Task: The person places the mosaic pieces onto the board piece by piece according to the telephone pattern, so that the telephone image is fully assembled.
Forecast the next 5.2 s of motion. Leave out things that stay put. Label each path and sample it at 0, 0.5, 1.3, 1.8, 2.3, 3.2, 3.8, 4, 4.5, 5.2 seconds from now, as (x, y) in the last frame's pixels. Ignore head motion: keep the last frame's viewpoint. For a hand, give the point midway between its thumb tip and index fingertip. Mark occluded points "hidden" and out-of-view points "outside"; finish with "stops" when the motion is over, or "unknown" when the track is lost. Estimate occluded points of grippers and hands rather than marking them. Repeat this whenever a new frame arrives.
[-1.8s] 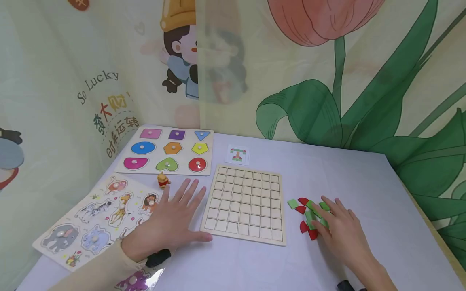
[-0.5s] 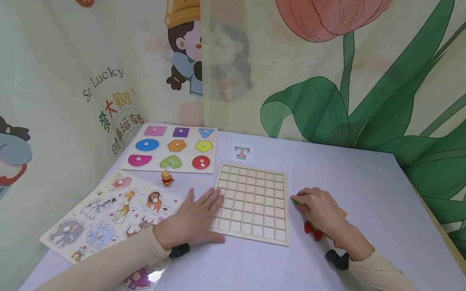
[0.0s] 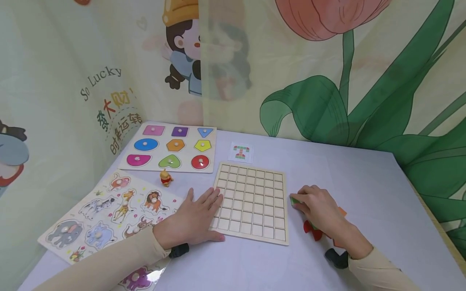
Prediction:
light green square tile: (295, 200) (288, 196) (269, 189) stops
red quarter-circle tile: (303, 208) (303, 208) (303, 208) (303, 208) (303, 208) (303, 208) (303, 208) (300, 206) (299, 205) (280, 182)
right hand: (292, 203) (284, 199) (265, 191) (265, 192) (265, 192) (314, 205) (301, 209) (300, 208) (298, 208) (279, 185)

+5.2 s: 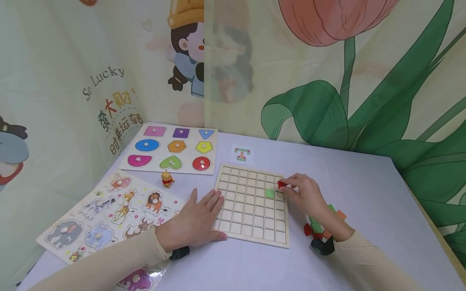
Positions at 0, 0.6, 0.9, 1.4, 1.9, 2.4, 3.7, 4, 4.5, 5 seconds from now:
red quarter-circle tile: (281, 184) (270, 183) stops
green square tile: (331, 209) (331, 209) (331, 209) (331, 209) (331, 209) (331, 209) (327, 206) (326, 203) (298, 191) (267, 181)
right hand: (280, 187) (267, 185) (266, 186) (267, 185) (278, 180) (317, 191) (326, 208) (325, 205) (296, 193) (265, 182)

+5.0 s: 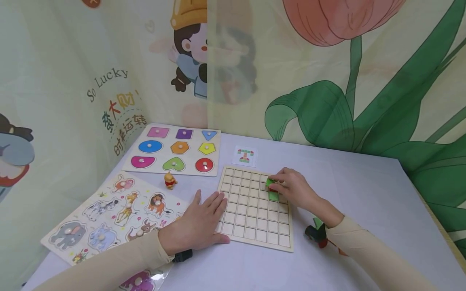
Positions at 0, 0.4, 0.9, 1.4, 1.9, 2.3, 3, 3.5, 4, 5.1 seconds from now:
green square tile: (328, 218) (328, 218) (328, 218) (328, 218) (328, 218) (328, 218) (328, 217) (329, 212) (294, 199) (255, 183)
right hand: (268, 184) (262, 186) (262, 186) (272, 187) (306, 199) (326, 214) (327, 220) (325, 216) (292, 201) (252, 184)

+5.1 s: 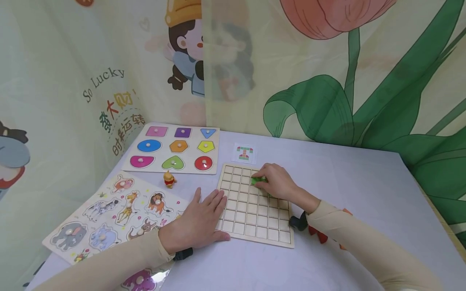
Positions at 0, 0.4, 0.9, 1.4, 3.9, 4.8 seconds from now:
green square tile: hidden hidden hidden hidden (274, 190) (246, 180)
right hand: (252, 181) (252, 181) (254, 178) (285, 187) (271, 193) (243, 180)

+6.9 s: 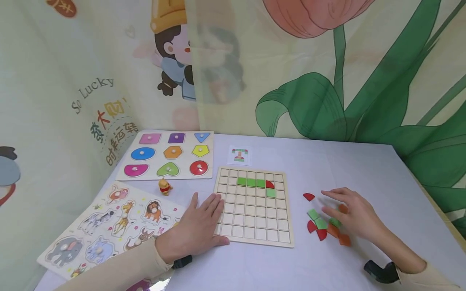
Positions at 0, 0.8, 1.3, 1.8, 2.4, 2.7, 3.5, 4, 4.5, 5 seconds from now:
red quarter-circle tile: (309, 196) (309, 196) (305, 192) (266, 186) (230, 180) stops
right hand: (320, 202) (308, 199) (304, 195) (265, 188) (229, 182) (229, 183) (231, 183) (231, 182) (273, 185) (311, 207)

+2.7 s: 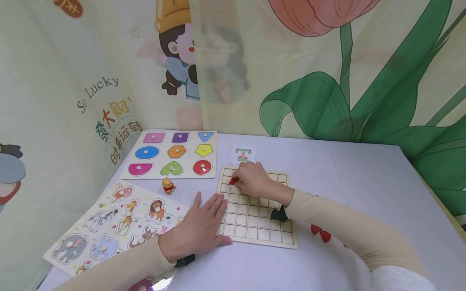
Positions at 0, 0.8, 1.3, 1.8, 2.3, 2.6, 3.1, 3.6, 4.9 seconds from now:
light green square tile: (317, 216) (317, 216) (317, 216) (317, 216) (317, 216) (317, 216) (317, 215) (314, 214) (240, 187)
right hand: (233, 183) (234, 183) (235, 182) (277, 186) (315, 208) (316, 217) (315, 219) (312, 217) (236, 189)

